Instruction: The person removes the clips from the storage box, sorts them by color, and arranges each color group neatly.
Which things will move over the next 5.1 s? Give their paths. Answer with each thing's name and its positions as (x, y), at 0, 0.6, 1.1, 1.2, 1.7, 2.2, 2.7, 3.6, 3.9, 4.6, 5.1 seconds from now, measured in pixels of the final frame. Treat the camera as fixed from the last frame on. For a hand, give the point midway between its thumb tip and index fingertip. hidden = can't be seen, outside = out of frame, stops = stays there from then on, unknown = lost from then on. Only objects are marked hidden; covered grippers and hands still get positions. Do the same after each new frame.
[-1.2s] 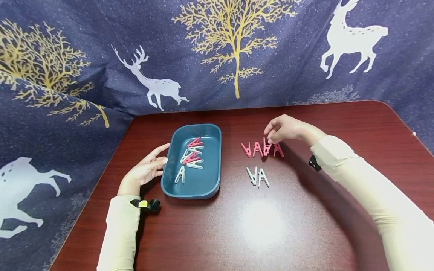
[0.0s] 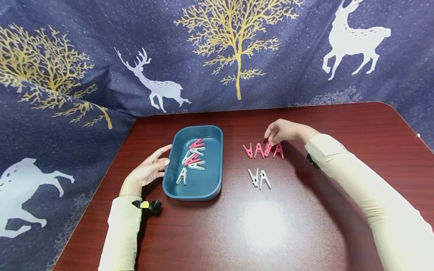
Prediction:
right hand: (269, 142) (266, 138) (257, 136) (254, 136) (239, 138) (217, 145) (199, 156) (192, 166) (195, 169) (194, 171) (192, 167)

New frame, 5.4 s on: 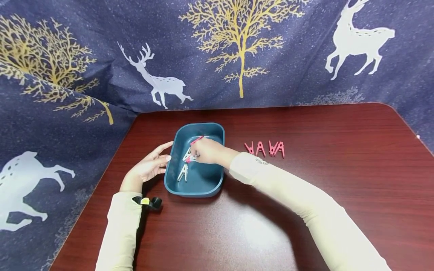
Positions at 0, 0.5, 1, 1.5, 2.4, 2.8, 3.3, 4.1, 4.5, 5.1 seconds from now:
white clothes clip: (193, 158) (198, 149) (214, 143) (239, 148) (275, 165) (283, 173) (286, 177) stops
right hand: (196, 159) (198, 148) (213, 144) (239, 148) (276, 163) (283, 171) (286, 177) (288, 178) (289, 172) (270, 151)

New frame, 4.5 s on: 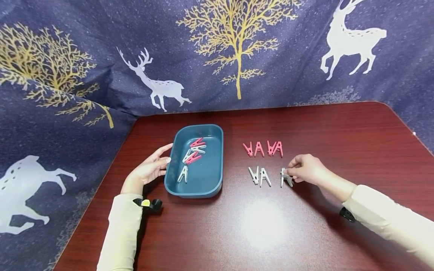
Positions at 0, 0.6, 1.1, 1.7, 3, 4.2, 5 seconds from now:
right hand: (287, 171) (268, 151) (240, 143) (207, 145) (185, 151) (190, 159) (188, 159)

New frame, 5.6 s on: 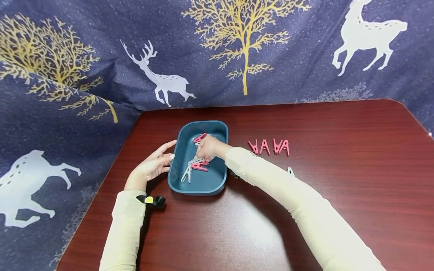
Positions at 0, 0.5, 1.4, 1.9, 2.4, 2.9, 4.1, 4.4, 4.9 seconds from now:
white clothes clip: (194, 161) (196, 161) (195, 158) (196, 153) (204, 148) (219, 140) (267, 165) (276, 168) (281, 174)
right hand: (195, 159) (199, 161) (198, 157) (199, 153) (207, 145) (223, 136) (272, 158) (279, 160) (281, 165)

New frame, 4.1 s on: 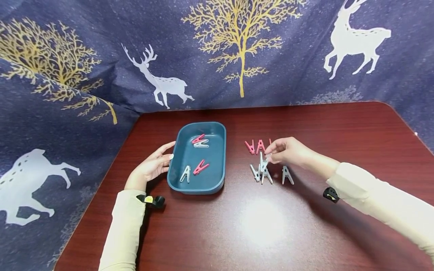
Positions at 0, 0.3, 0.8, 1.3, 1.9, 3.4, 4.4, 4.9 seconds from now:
white clothes clip: (263, 163) (271, 166) (276, 171) (275, 171) (275, 171) (277, 166) stops
right hand: (267, 157) (274, 159) (276, 164) (277, 165) (279, 164) (255, 147) (208, 151) (201, 157)

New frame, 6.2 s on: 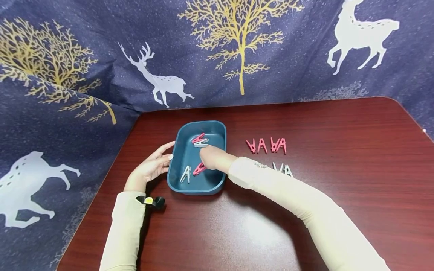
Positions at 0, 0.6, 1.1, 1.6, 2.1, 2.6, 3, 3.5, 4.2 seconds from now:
pink clothes clip: (198, 169) (196, 169) (194, 169) (193, 171) (193, 167) (196, 159) (203, 151) (229, 143) (269, 137)

